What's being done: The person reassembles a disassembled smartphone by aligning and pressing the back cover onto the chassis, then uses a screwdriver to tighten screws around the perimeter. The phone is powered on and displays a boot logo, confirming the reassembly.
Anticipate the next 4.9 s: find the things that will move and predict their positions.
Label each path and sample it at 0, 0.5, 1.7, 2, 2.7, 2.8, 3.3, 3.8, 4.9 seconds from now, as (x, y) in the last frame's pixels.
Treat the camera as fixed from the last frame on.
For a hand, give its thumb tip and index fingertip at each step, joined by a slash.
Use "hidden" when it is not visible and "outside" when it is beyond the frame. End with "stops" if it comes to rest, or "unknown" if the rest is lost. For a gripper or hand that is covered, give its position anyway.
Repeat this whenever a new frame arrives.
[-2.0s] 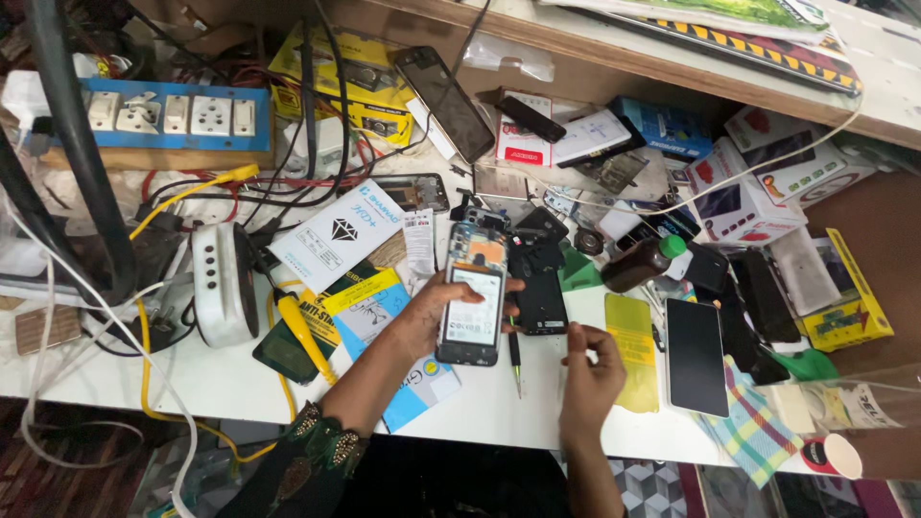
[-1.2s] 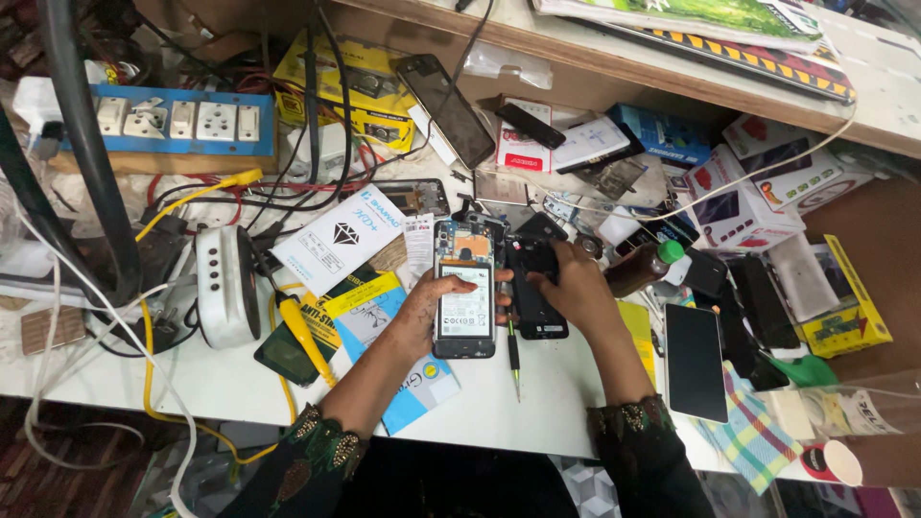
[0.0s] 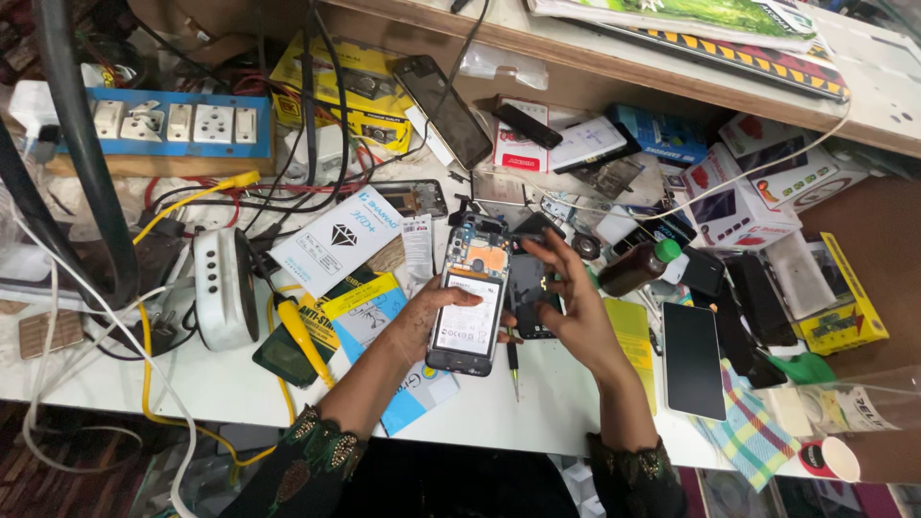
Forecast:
left hand: (476, 302)/(495, 276) (474, 300)/(492, 273) (478, 307)/(506, 283) (479, 308)/(505, 283) (482, 306)/(512, 285) (481, 305)/(510, 283) (466, 254)/(510, 274) (460, 250)/(511, 271) (448, 249)/(498, 269)
right hand: (542, 314)/(548, 231) (541, 297)/(558, 233) (550, 284)/(551, 250) (547, 283)/(548, 247) (538, 273)/(533, 248) (535, 273)/(530, 247) (537, 279)/(527, 271) (536, 272)/(521, 266) (488, 275)/(493, 270)

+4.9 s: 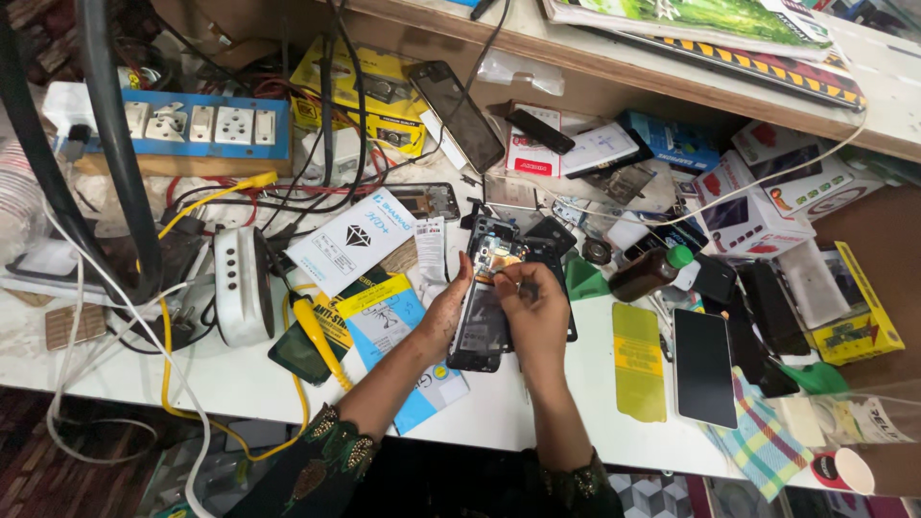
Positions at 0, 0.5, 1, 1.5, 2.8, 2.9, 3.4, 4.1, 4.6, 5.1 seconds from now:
small black motherboard cover plate: hidden hidden hidden hidden hidden hidden hidden hidden (523, 306) (547, 271)
left hand: (459, 252)/(507, 272) (463, 263)/(509, 278) (467, 267)/(507, 276) (470, 269)/(505, 273) (471, 267)/(504, 276) (471, 267)/(506, 277) (471, 266)/(505, 277) (466, 258)/(504, 284) (452, 253)/(505, 270) (452, 251)/(512, 269)
right hand: (498, 278)/(503, 273) (500, 280)/(500, 274) (509, 278)/(501, 268) (506, 279)/(499, 270) (500, 274)/(498, 269) (500, 274)/(497, 269) (499, 274)/(497, 271) (502, 273)/(499, 270) (536, 269)/(536, 267) (567, 275)/(566, 248)

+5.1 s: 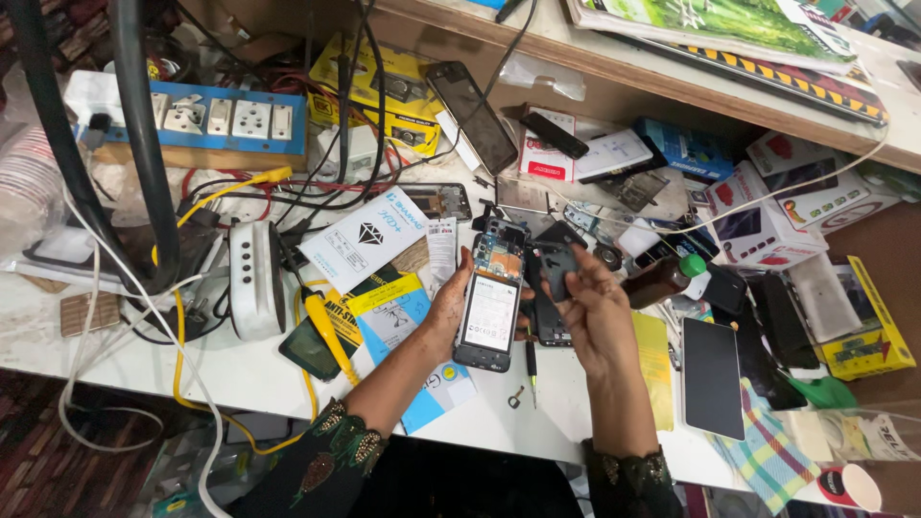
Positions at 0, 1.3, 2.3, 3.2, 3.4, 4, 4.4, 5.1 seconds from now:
small black motherboard cover plate: (554, 272) (512, 268) (513, 268) (507, 265) stops
tiny fingerprint sensor with flex cable: (515, 399) (515, 399) (515, 399) (515, 399) (515, 399) (515, 399) (514, 392) (549, 339)
left hand: (460, 250)/(519, 269) (474, 254)/(528, 296) (494, 265)/(524, 303) (479, 255)/(524, 289) (480, 256)/(525, 288) (479, 251)/(529, 275) stops
right hand: (574, 276)/(574, 250) (528, 263)/(529, 247) (527, 267)/(529, 251) (532, 267)/(530, 250) (532, 268)/(530, 250) (568, 308)/(582, 288) (493, 443)/(505, 401) (552, 344)/(554, 336)

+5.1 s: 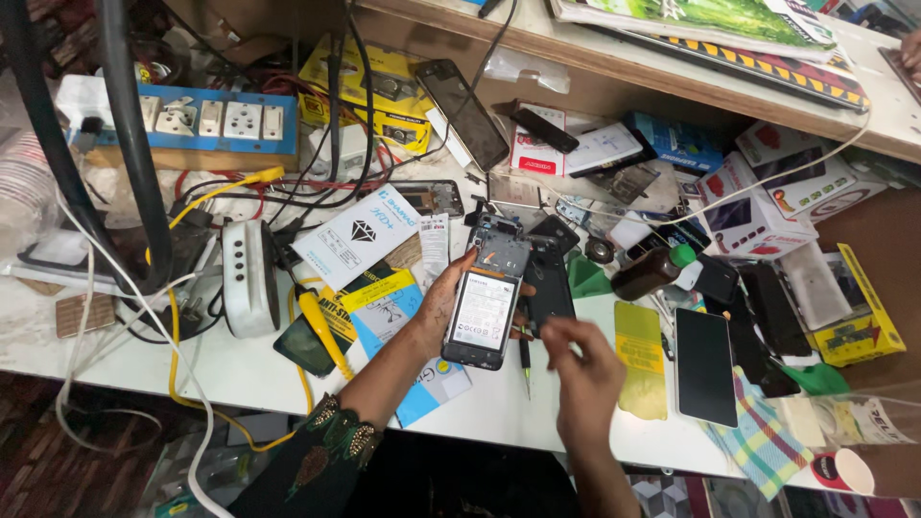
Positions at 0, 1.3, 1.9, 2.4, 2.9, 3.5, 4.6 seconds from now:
tiny fingerprint sensor with flex cable: (541, 329) (503, 274) (501, 273) hidden hidden hidden hidden
left hand: (472, 246)/(522, 263) (479, 255)/(506, 275) (477, 254)/(504, 272) (478, 255)/(504, 269) (480, 257)/(509, 278) (467, 252)/(514, 282) (474, 252)/(516, 288)
right hand: (547, 337)/(549, 329) (511, 276)/(514, 270) (504, 277)/(511, 272) (501, 278)/(530, 256) (500, 278)/(533, 229) (502, 282)/(504, 243) (507, 284)/(516, 263)

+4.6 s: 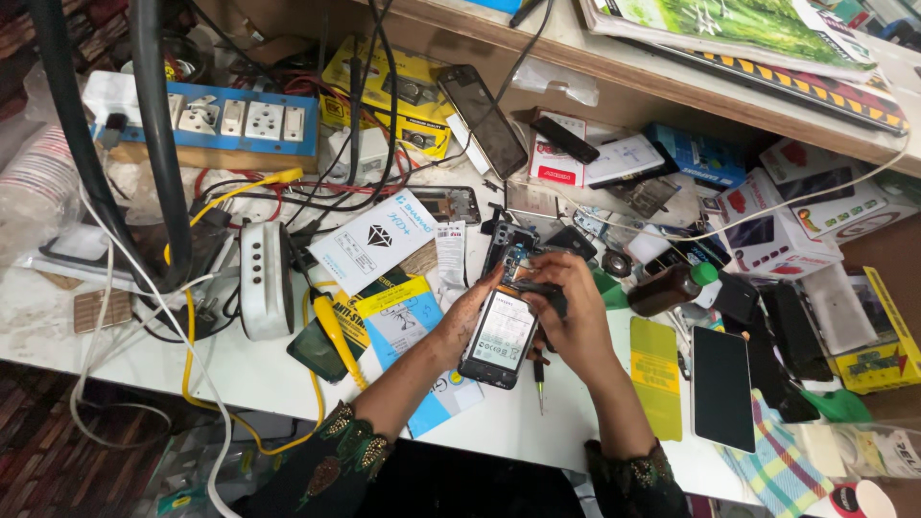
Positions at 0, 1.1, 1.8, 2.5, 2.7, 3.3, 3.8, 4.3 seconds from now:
right hand: (528, 298)/(539, 277) (533, 294)/(528, 284) stops

